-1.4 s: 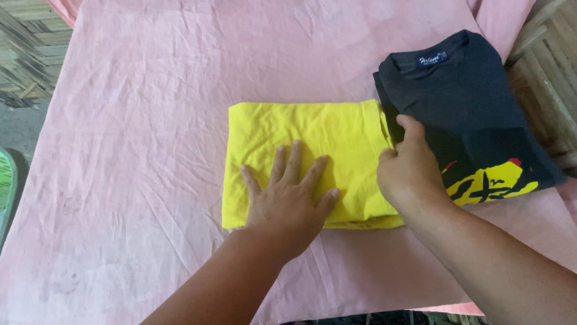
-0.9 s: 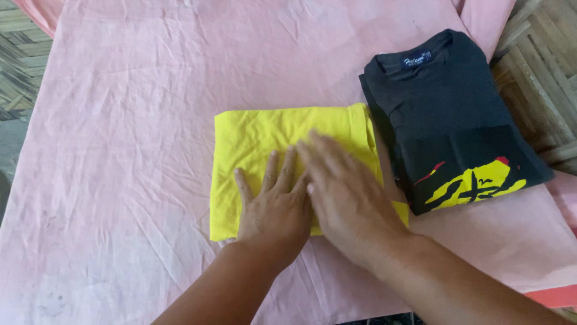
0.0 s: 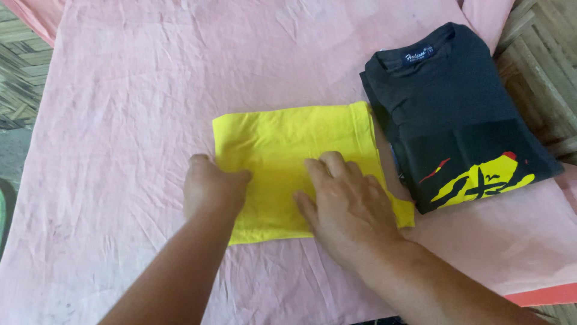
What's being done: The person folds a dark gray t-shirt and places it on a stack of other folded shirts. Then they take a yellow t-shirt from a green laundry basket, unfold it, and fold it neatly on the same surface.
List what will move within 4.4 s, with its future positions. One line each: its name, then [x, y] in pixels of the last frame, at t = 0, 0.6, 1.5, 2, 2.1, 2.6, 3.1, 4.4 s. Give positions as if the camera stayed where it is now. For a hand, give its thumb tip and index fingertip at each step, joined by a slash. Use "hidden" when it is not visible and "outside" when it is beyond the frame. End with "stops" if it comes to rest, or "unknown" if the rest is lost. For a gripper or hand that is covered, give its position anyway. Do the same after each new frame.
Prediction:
yellow t-shirt: [302, 173] [313, 141] [311, 171] [271, 186] [268, 190] [277, 211] [268, 200] [317, 174]
left hand: [246, 175]/[212, 164] [362, 215]/[369, 165] [241, 151]/[282, 159] [240, 176]/[242, 165] [236, 180]/[234, 167] [215, 173]/[231, 184] [210, 145]/[212, 132] [265, 118]/[290, 126]
right hand: [300, 200]/[310, 164] [362, 112]/[312, 110] [367, 85]/[293, 82] [301, 145]/[283, 149] [293, 172]/[285, 162] [303, 137]/[299, 152] [295, 135]/[289, 128] [342, 118]/[331, 114]

